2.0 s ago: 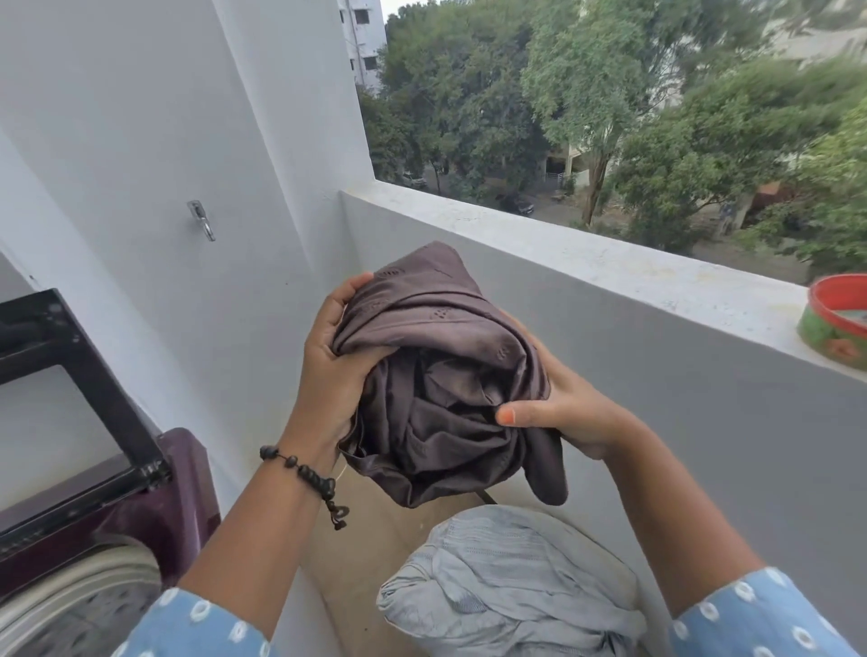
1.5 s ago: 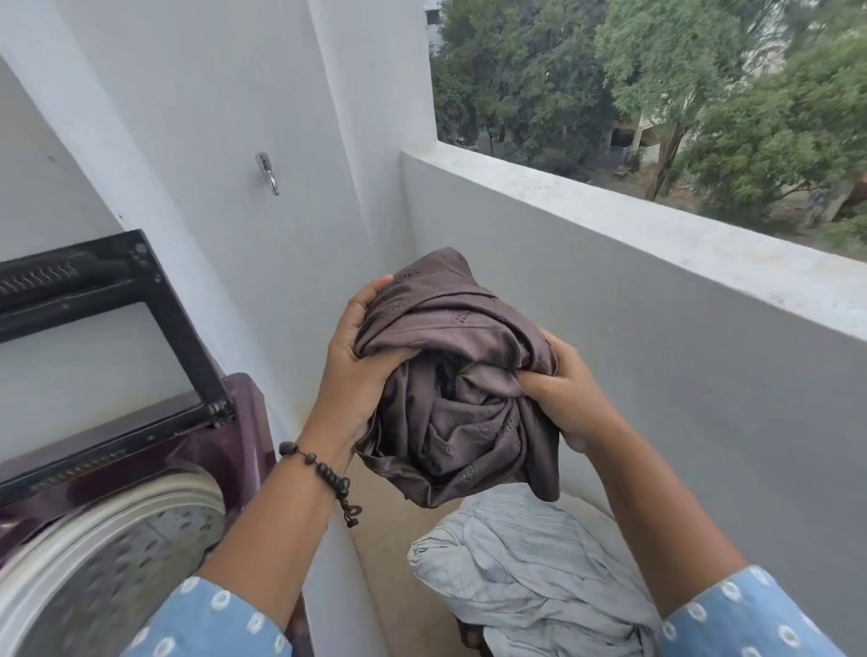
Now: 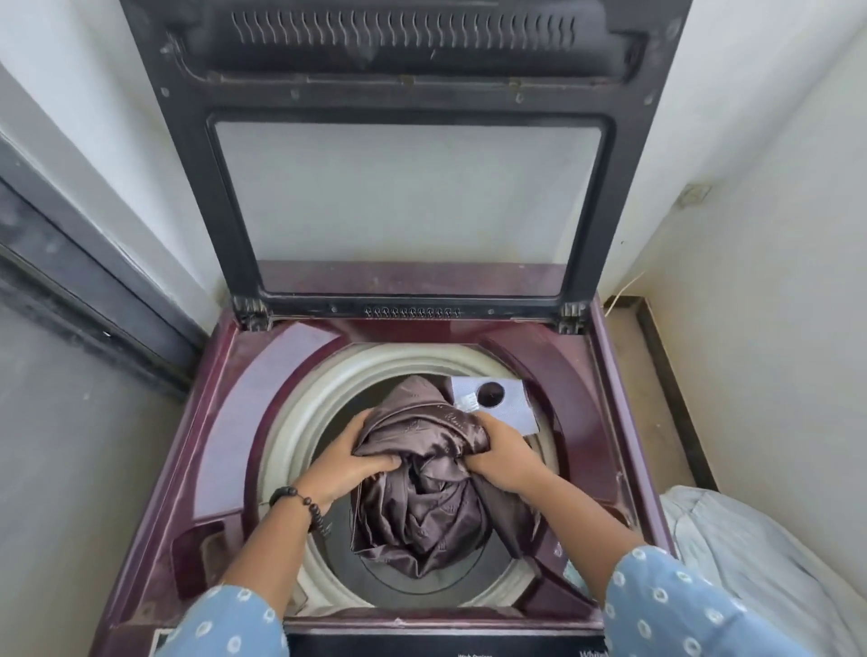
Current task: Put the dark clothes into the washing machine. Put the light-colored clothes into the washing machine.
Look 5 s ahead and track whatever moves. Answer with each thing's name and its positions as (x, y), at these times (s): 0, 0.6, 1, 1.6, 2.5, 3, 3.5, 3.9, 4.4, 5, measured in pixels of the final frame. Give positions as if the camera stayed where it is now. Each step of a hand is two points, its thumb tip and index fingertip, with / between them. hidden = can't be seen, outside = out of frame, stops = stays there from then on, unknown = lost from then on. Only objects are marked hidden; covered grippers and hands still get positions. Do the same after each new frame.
dark brown curtain: (424, 477) (429, 515) (427, 526) (456, 542) hidden hidden hidden hidden hidden hidden
light gray patterned bedsheet: (759, 569) (759, 569) (759, 569) (759, 569) (759, 569) (759, 569) (759, 569) (759, 569) (759, 569) (793, 618)
left hand: (399, 466)/(387, 412) (410, 511)/(392, 458) (412, 509)/(391, 447) (453, 462)/(429, 397) (709, 475)/(656, 375) outside/(865, 500) outside outside/(844, 632) outside/(796, 631) outside/(800, 626)
right hand: (465, 465)/(459, 428) (431, 492)/(452, 451) (444, 492)/(452, 446) (464, 474)/(470, 402) (687, 465)/(724, 403) (866, 593)/outside outside outside outside outside

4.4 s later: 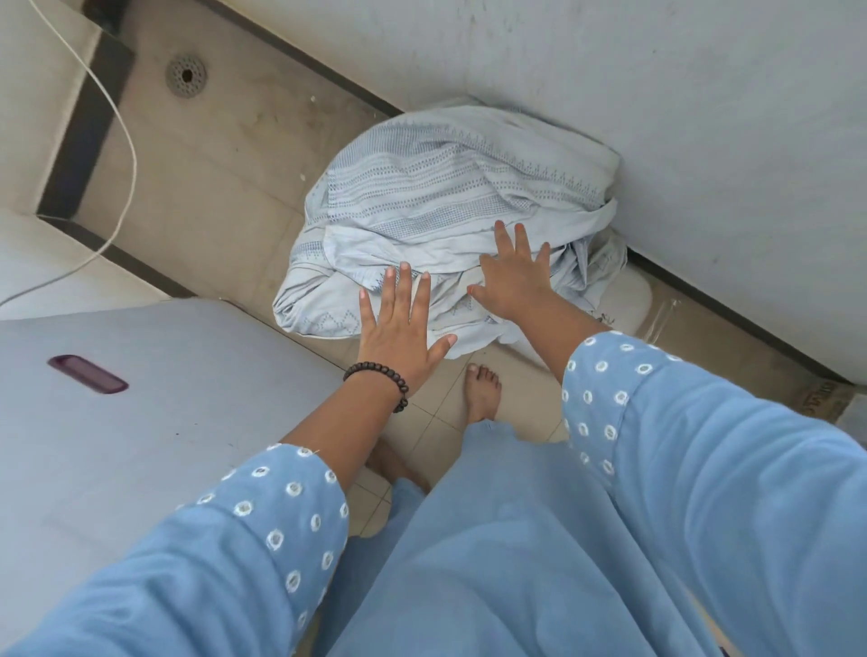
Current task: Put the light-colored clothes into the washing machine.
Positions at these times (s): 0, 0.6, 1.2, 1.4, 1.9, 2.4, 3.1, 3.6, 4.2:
light gray patterned bedsheet: (447, 224) (445, 225) (430, 254) (409, 281) (422, 421) hidden hidden hidden hidden
left hand: (452, 328)/(420, 269) (452, 320)/(417, 261) (364, 276)/(372, 267) (230, 257)/(232, 265) unknown
right hand: (470, 285)/(485, 259) (465, 243)/(474, 261) (395, 247)/(398, 235) unknown

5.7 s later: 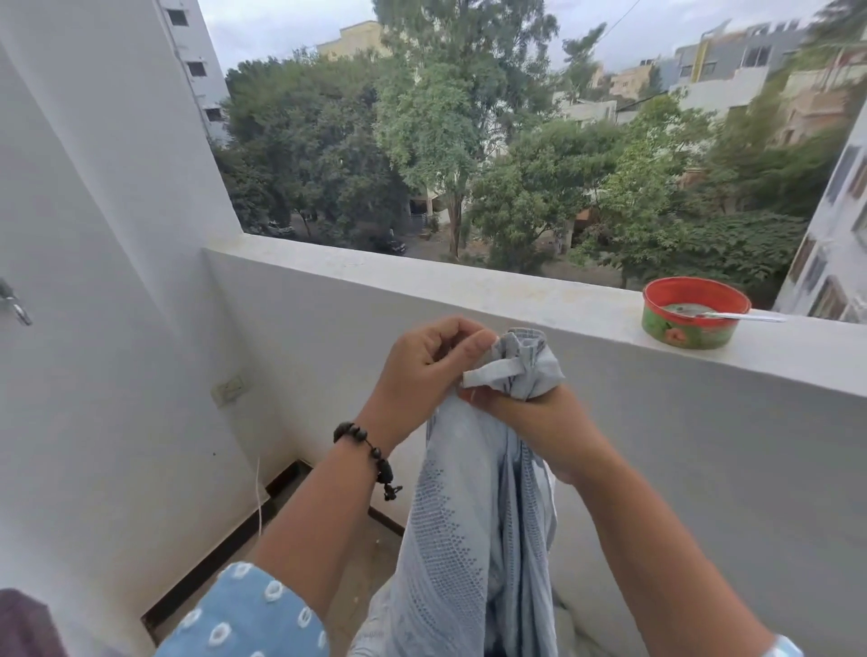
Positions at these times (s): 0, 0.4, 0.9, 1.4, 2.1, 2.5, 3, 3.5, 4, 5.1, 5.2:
light gray patterned bedsheet: (481, 515) (505, 499) (485, 497) (504, 497) (487, 495) (517, 484) (526, 491) (500, 514) (527, 499) (496, 499) (492, 506)
left hand: (491, 333)/(496, 343) (477, 464)/(470, 469) (439, 364)/(453, 370) (482, 408)/(476, 416) (493, 325)/(487, 323) (492, 413)/(493, 411) (481, 431)/(457, 467) (493, 343)/(494, 337) (490, 404)/(505, 403) (468, 326)/(486, 335) (496, 332)/(508, 335)
right hand: (456, 386)/(460, 362) (531, 325)/(530, 309) (520, 348)/(518, 322) (528, 337)/(528, 325) (487, 359)/(480, 339) (538, 314)/(546, 303) (560, 295)/(580, 287) (480, 398)/(477, 355) (546, 326)/(555, 307) (534, 342)/(530, 311) (492, 377)/(487, 335)

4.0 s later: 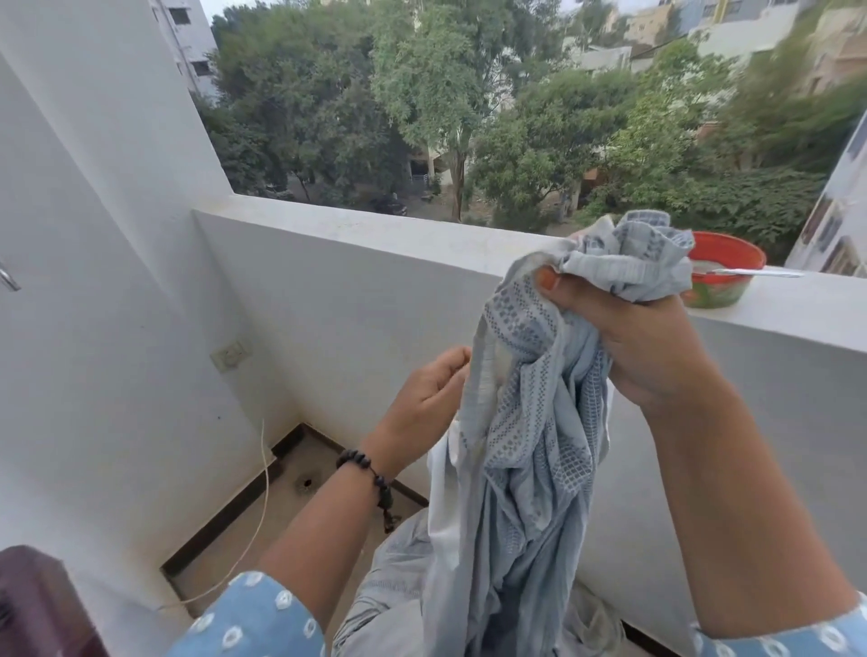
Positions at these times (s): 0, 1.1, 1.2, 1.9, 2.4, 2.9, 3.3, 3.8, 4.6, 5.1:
light gray patterned bedsheet: (522, 461) (490, 461) (485, 469) (510, 449) (501, 479) (492, 478) (468, 458) (469, 497) (470, 450) (469, 425)
left hand: (486, 365)/(502, 364) (462, 283)/(482, 293) (492, 289)/(505, 292) (393, 299)/(408, 319) (480, 284)/(480, 259) (528, 391)/(495, 303) (472, 308)/(457, 303) (513, 398)/(470, 218) (436, 343)/(431, 292) (411, 286)/(412, 268)
right hand: (545, 280)/(555, 259) (532, 298)/(529, 265) (486, 335)/(482, 292) (527, 323)/(549, 275) (473, 354)/(475, 323) (480, 324)/(482, 256) (434, 419)/(467, 334) (471, 412)/(478, 418) (487, 419)/(476, 394) (463, 375)/(460, 323)

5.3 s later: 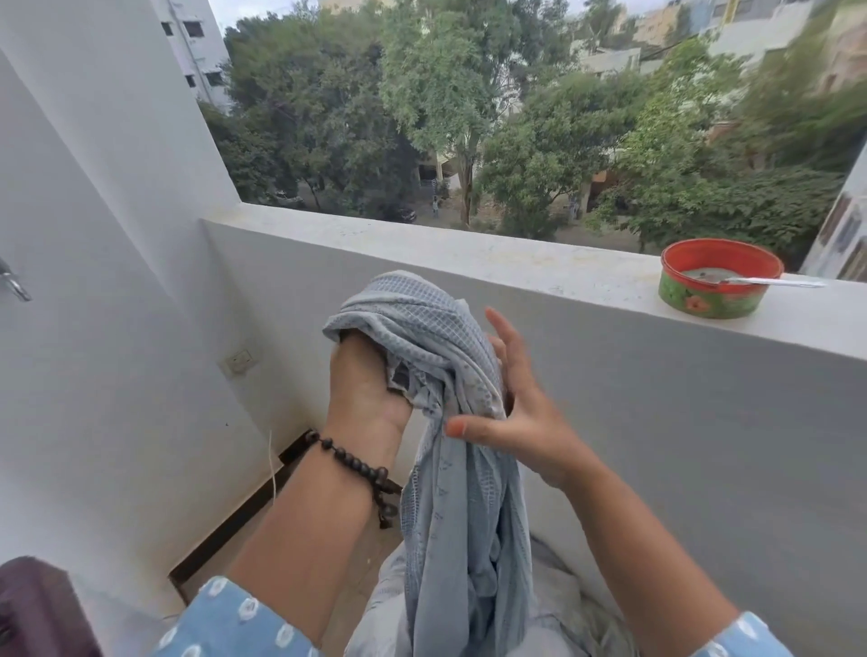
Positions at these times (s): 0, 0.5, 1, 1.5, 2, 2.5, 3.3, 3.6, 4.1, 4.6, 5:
light gray patterned bedsheet: (458, 433) (460, 446) (484, 484) (468, 477) (467, 421) (485, 378) (436, 384) (460, 400) (471, 458) (449, 402) (453, 392)
left hand: (387, 292)/(417, 284) (420, 338)/(440, 329) (494, 464)/(450, 274) (463, 408)/(470, 328) (410, 365)/(406, 311) (395, 304)/(383, 266) (389, 279)/(426, 274) (355, 330)/(364, 280) (465, 416)/(454, 285) (384, 307)/(364, 281) (369, 307)/(359, 295)
right hand: (441, 430)/(480, 310) (475, 408)/(468, 378) (488, 421)/(483, 405) (489, 450)/(480, 345) (523, 328)/(514, 319) (510, 314)/(503, 289) (417, 435)/(427, 354) (476, 401)/(466, 369) (464, 399)/(432, 323) (477, 408)/(472, 369) (525, 375)/(515, 370)

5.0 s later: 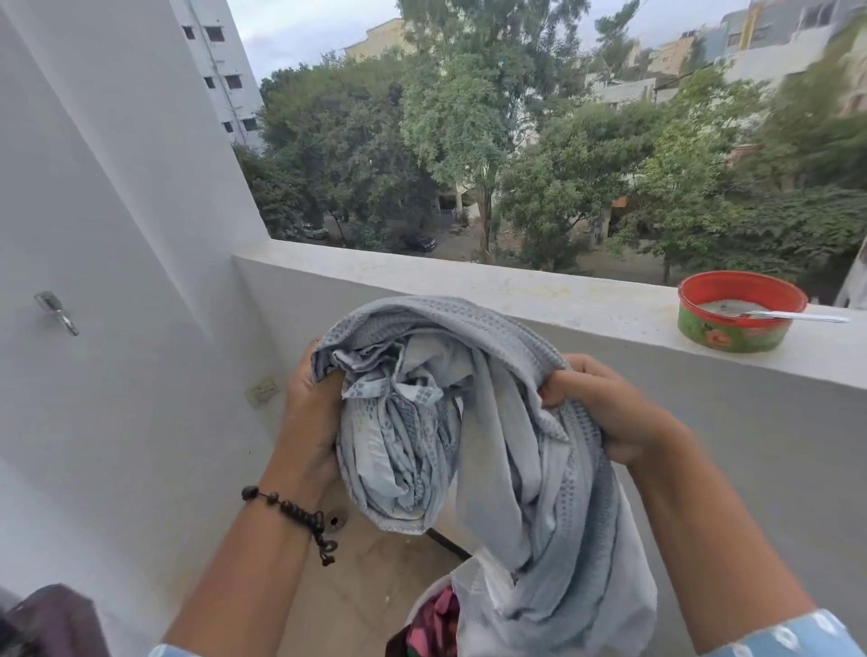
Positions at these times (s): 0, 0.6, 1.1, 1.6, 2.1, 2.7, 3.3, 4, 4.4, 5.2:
light gray patterned bedsheet: (467, 433) (430, 408) (490, 455) (482, 475) (444, 423) (472, 459) (458, 487) (460, 479) (426, 426) (476, 486)
left hand: (384, 351)/(376, 334) (333, 344)/(365, 332) (424, 453)/(362, 315) (459, 449)/(460, 322) (401, 359)/(342, 281) (387, 456)/(358, 328) (442, 426)/(440, 360) (404, 409)/(411, 358) (340, 321)/(337, 295) (465, 494)/(430, 301)
right hand: (540, 417)/(530, 411) (446, 478)/(463, 379) (481, 439)/(458, 351) (455, 432)/(452, 367) (472, 468)/(482, 344) (519, 430)/(492, 388) (480, 486)/(482, 334) (535, 417)/(507, 385) (506, 490)/(488, 365) (488, 435)/(452, 380)

